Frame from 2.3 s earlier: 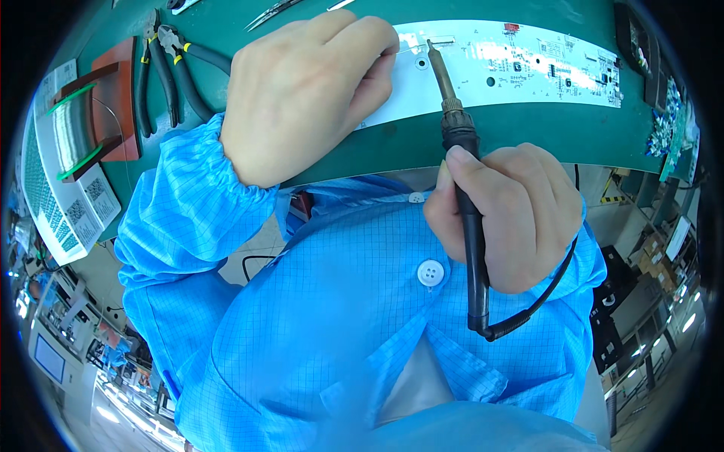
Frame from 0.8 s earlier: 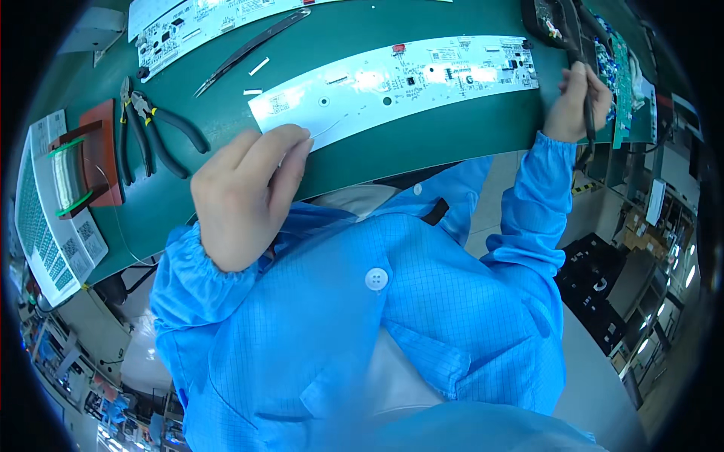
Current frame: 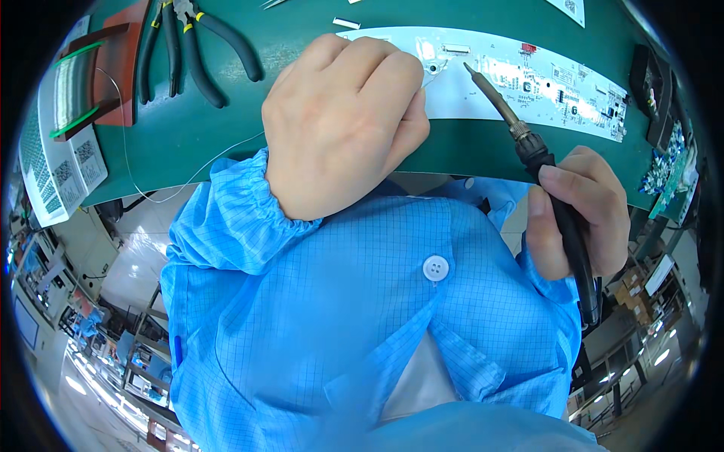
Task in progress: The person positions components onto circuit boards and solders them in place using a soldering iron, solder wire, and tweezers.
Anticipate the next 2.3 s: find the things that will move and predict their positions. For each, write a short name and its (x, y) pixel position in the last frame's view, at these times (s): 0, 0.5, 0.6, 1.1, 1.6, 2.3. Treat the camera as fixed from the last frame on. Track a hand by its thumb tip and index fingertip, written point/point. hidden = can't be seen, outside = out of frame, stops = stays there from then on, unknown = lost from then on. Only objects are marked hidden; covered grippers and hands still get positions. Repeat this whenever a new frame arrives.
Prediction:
soldering iron: (539, 160) (530, 145) (525, 142) (523, 139) (516, 134) (512, 134)
left hand: (395, 87)/(399, 83) (395, 85)/(402, 80) (393, 86)/(399, 78) (390, 85)/(396, 78) (386, 82)/(390, 77) (385, 81)/(387, 73)
right hand: (531, 190)/(548, 164) (532, 169)/(543, 149) (531, 169)/(539, 148) (527, 171)/(532, 146) (522, 166)/(523, 141) (515, 164)/(518, 143)

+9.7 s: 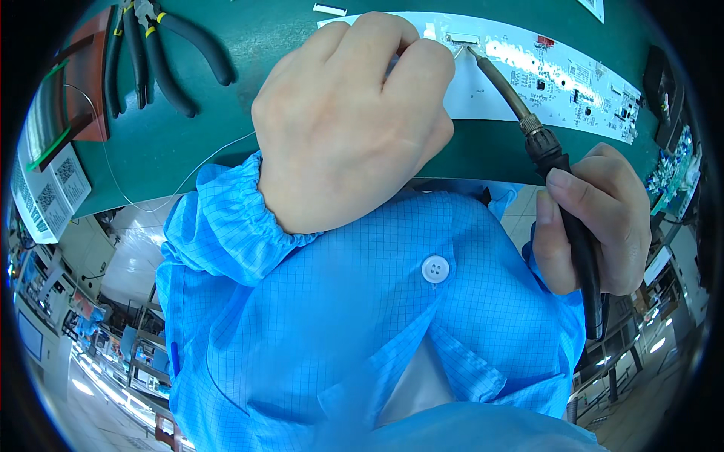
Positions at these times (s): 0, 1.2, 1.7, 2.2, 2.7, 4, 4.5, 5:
soldering iron: (549, 156) (672, 150) (553, 165) (545, 155) stops
solder wire: (458, 54) (439, 66) (447, 66) stops
left hand: (405, 76)/(424, 69) (408, 84)/(414, 73) (397, 79)/(409, 70) (401, 77)/(413, 68) (400, 75)/(414, 70) (403, 71)/(413, 66) stops
right hand: (547, 193)/(561, 174) (669, 153)/(673, 153) (546, 197)/(570, 175) (546, 186)/(565, 164) (547, 186)/(562, 161) stops

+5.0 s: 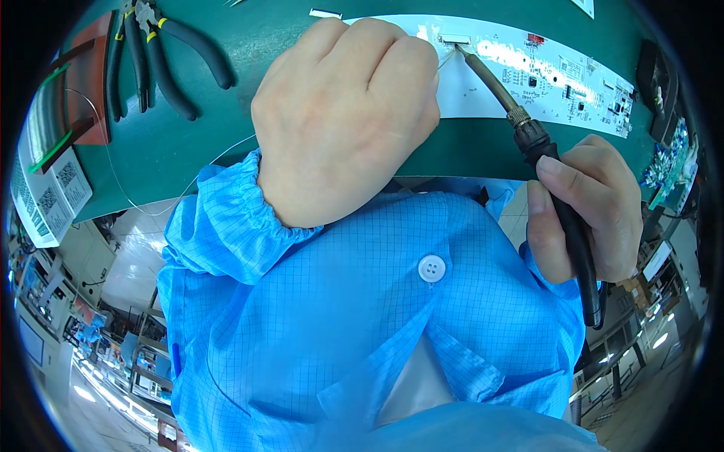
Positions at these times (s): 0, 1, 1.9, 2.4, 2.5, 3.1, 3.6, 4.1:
soldering iron: (536, 146) (534, 147) (538, 150) (660, 140) (670, 150) (563, 127) (560, 122) (573, 140)
solder wire: (445, 62) (445, 64) (441, 62) (433, 64) (424, 66) (432, 58) (431, 57) (441, 64)
left hand: (403, 68)/(407, 65) (404, 69)/(404, 67) (395, 71)/(405, 68) (403, 85)/(409, 74) (400, 82)/(403, 72) (388, 67)/(398, 63) (392, 66)/(398, 63) (408, 81)/(410, 75)
right hand: (539, 180)/(552, 158) (533, 183)/(548, 163) (543, 185)/(557, 161) (658, 144)/(663, 146) (667, 158)/(673, 157) (565, 169)/(572, 143) (563, 164)/(568, 140) (577, 180)/(591, 153)

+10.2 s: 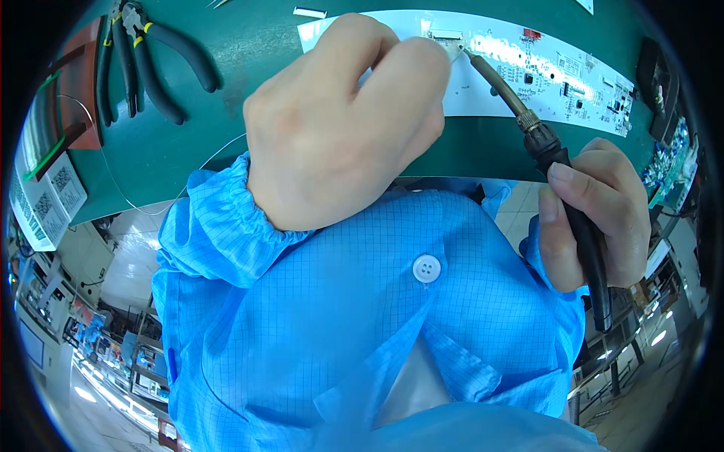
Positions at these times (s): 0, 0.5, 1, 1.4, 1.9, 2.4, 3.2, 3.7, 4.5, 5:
soldering iron: (546, 149) (541, 145) (539, 142) (540, 143) (540, 143) (543, 148) (664, 140) (583, 148) (545, 134) (552, 153)
solder wire: (455, 56) (443, 61) (442, 61) (442, 61) (445, 60) (446, 60) (435, 59) (439, 57) stops
left hand: (416, 75)/(425, 72) (405, 79)/(420, 74) (408, 74)/(419, 69) (408, 76)/(419, 71) (412, 76)/(423, 68) (415, 72)/(428, 67) (404, 76)/(408, 66) (398, 62)/(404, 57) stops
right hand: (550, 190)/(559, 167) (545, 189)/(557, 162) (543, 185)/(553, 156) (544, 185)/(554, 159) (544, 186)/(557, 160) (547, 191)/(559, 164) (666, 142)/(672, 144) (583, 192)/(602, 168) (545, 179)/(556, 154) (552, 190)/(569, 168)

